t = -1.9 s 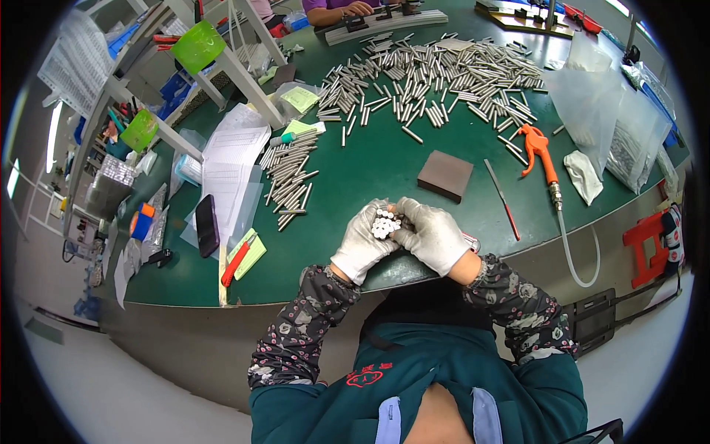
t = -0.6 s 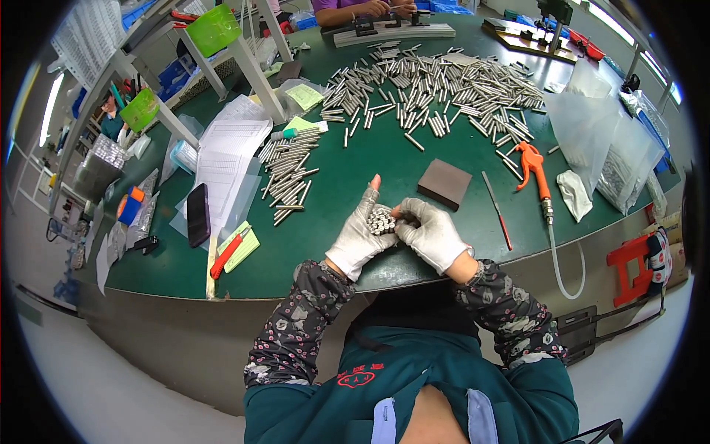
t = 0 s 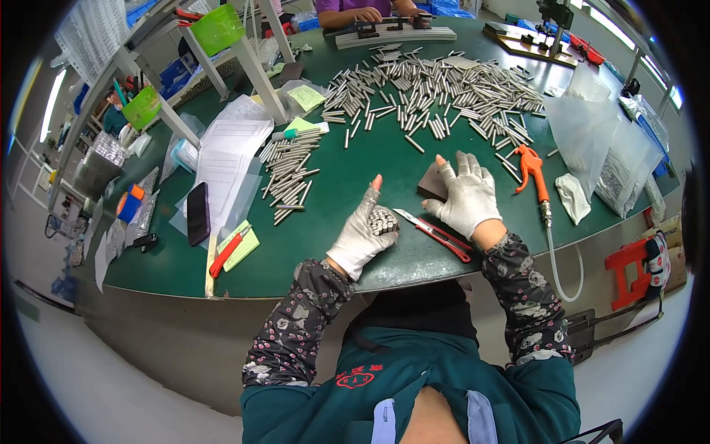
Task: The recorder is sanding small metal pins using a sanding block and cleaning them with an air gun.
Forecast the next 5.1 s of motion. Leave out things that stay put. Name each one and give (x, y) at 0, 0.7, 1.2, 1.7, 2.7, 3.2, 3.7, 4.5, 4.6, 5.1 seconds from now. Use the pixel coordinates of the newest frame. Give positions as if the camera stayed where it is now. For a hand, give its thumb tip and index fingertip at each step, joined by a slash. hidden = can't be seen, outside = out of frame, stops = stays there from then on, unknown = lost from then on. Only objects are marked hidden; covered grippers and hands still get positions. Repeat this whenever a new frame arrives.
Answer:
brown sanding block: (440, 183) (435, 171) (431, 171) (424, 179) (397, 198) (442, 177) (414, 195) (477, 197) stops
right hand: (438, 196)/(442, 160) (413, 205)/(406, 176) (418, 199)/(411, 170) (417, 207)/(411, 176) (402, 213)/(388, 185) (438, 194)/(436, 167) (414, 223)/(404, 193) (447, 243)/(455, 224) (450, 238)/(459, 224) (391, 229)/(399, 214)

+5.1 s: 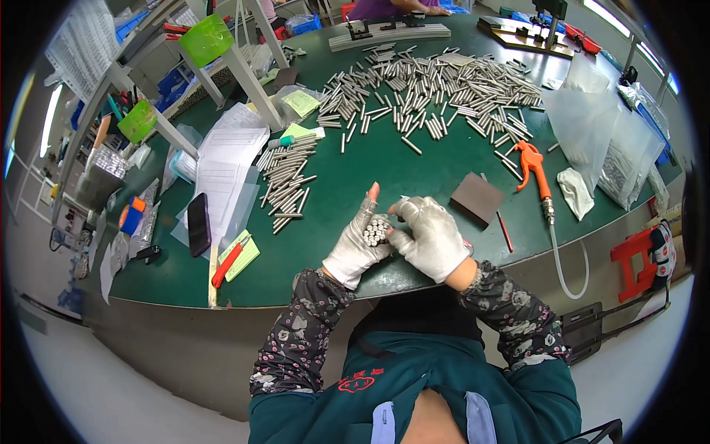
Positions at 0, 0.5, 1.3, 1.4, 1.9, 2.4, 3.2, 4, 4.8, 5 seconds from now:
left hand: (396, 250)/(371, 183) (395, 244)/(370, 188) (400, 250)/(373, 188) (400, 248)/(373, 188) (398, 246)/(374, 188) (397, 247)/(371, 190) (391, 233)/(368, 188) (386, 245)/(378, 214) (382, 246)/(354, 197) (344, 224)/(313, 192)
right hand: (390, 234)/(397, 219) (365, 240)/(378, 218) (368, 240)/(376, 217) (365, 240)/(376, 216) (362, 240)/(374, 215) (367, 239)/(374, 214) (350, 237)/(364, 207) (354, 242)/(362, 218) (368, 221)/(377, 219) (374, 217)/(382, 214)

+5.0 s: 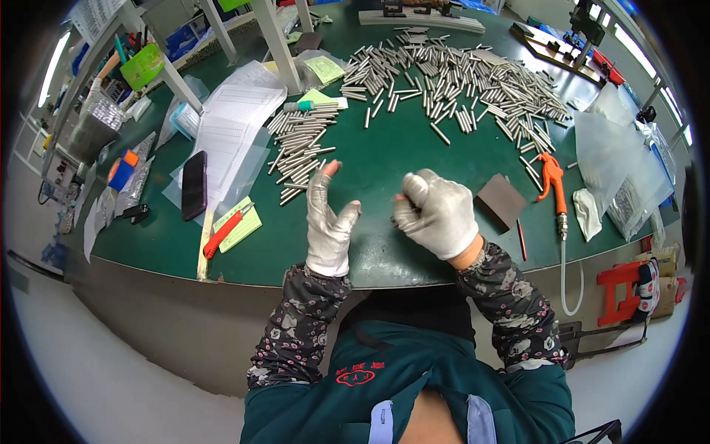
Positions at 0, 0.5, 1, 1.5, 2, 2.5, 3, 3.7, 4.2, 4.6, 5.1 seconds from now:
bundle of metal pins: (404, 213) (411, 208) (421, 204) (423, 201) (422, 210) (399, 199) (379, 199) (337, 202) (376, 275) (379, 273) (384, 271)
left hand: (364, 205)/(333, 164) (367, 201)/(343, 170) (364, 201)/(344, 172) (360, 200)/(348, 173) (449, 235)/(426, 166) (415, 196)/(405, 172) (375, 186)/(379, 168) (325, 177)/(327, 178) (394, 230)/(406, 221) (398, 257)/(411, 243) (385, 267)/(400, 245)
right hand: (398, 202)/(408, 201) (417, 173)/(412, 185) (428, 175)/(418, 183) (428, 173)/(418, 183) (423, 176)/(414, 180) (421, 187)/(406, 181) (392, 207)/(386, 190) (550, 190)/(552, 191) (389, 288)/(382, 253) (397, 304)/(396, 279) (436, 292)/(437, 241)

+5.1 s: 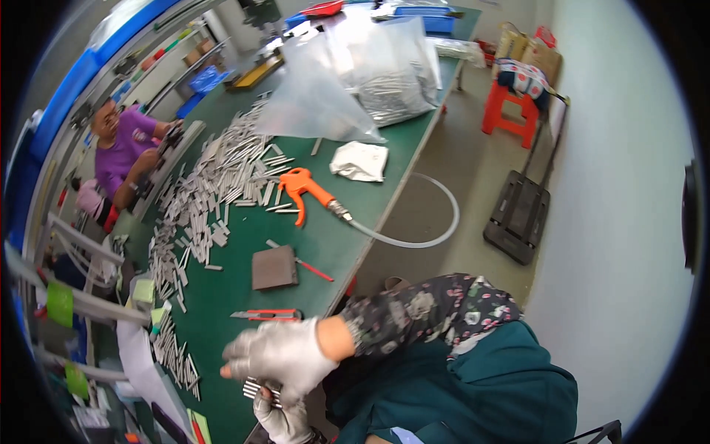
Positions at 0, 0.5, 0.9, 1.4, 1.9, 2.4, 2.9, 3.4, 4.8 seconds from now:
bundle of metal pins: (261, 392) (257, 394) (247, 418) (329, 421) (352, 402) (357, 400) (358, 399) (357, 400) (240, 367)
orange air gun: (303, 186) (314, 171) (316, 154) (401, 349) (389, 346) (380, 344) (392, 347) (385, 351) (260, 215)
left hand: (256, 391)/(255, 367) (253, 390)/(246, 376) (252, 412)/(239, 401) (341, 414)/(318, 410) (363, 399)/(344, 393) (366, 399)/(350, 393) (368, 398)/(354, 393) (368, 398)/(352, 391) (261, 362)/(233, 356)
right hand: (276, 387)/(237, 365) (328, 183)/(341, 168) (336, 177)/(326, 165) (422, 361)/(412, 353) (405, 357)/(401, 339) (402, 356)/(396, 336) (407, 354)/(403, 334) (400, 355)/(397, 335) (277, 268)/(259, 258)

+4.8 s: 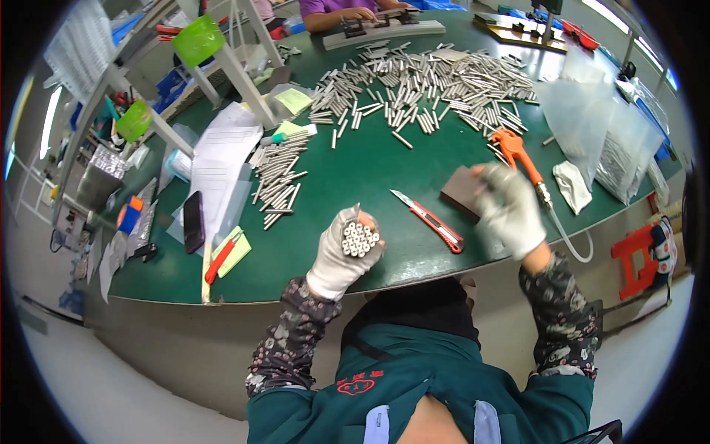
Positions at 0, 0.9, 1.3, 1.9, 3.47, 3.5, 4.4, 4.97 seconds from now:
bundle of metal pins: (359, 239) (356, 224) (356, 225) (359, 227) (389, 229) (390, 228) (386, 211) (392, 215)
left hand: (381, 251)/(367, 225) (374, 236)/(363, 207) (376, 236)/(365, 210) (374, 238)/(364, 208) (403, 238)/(402, 207) (401, 248)/(395, 206) (409, 241)/(375, 178) (414, 225)/(396, 187)
right hand: (484, 196)/(479, 175) (372, 232)/(369, 222) (373, 232)/(370, 222) (376, 233)/(372, 221) (373, 229)/(377, 221) (374, 226)/(376, 219) (393, 189)/(384, 191) (392, 193)/(382, 193)

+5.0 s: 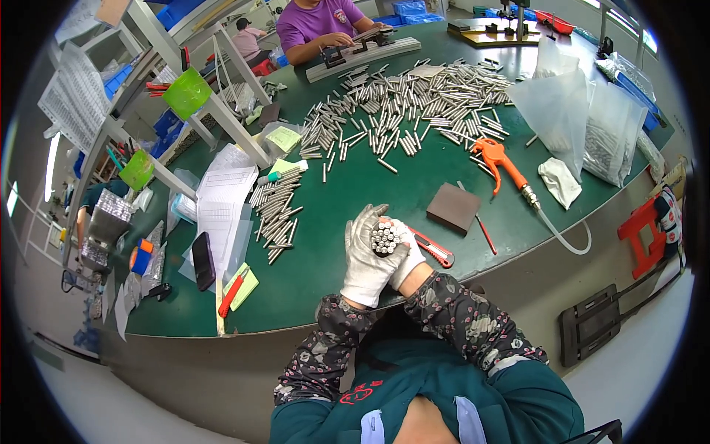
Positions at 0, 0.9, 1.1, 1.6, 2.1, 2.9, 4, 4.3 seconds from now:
bundle of metal pins: (385, 239) (384, 235) (385, 235) (375, 237) (347, 238) (356, 250) stops
left hand: (405, 245)/(384, 212) (404, 242)/(386, 212) (405, 242)/(384, 211) (400, 239)/(384, 220) (371, 241)/(358, 227) (372, 265)/(360, 226) (377, 261)/(367, 232) (375, 259)/(367, 235)
right hand: (385, 217)/(374, 218) (379, 218)/(370, 215) (380, 217)/(371, 215) (382, 221)/(371, 220) (377, 235)/(371, 233) (366, 246)/(358, 235) (367, 240)/(370, 235) (398, 229)/(405, 209)

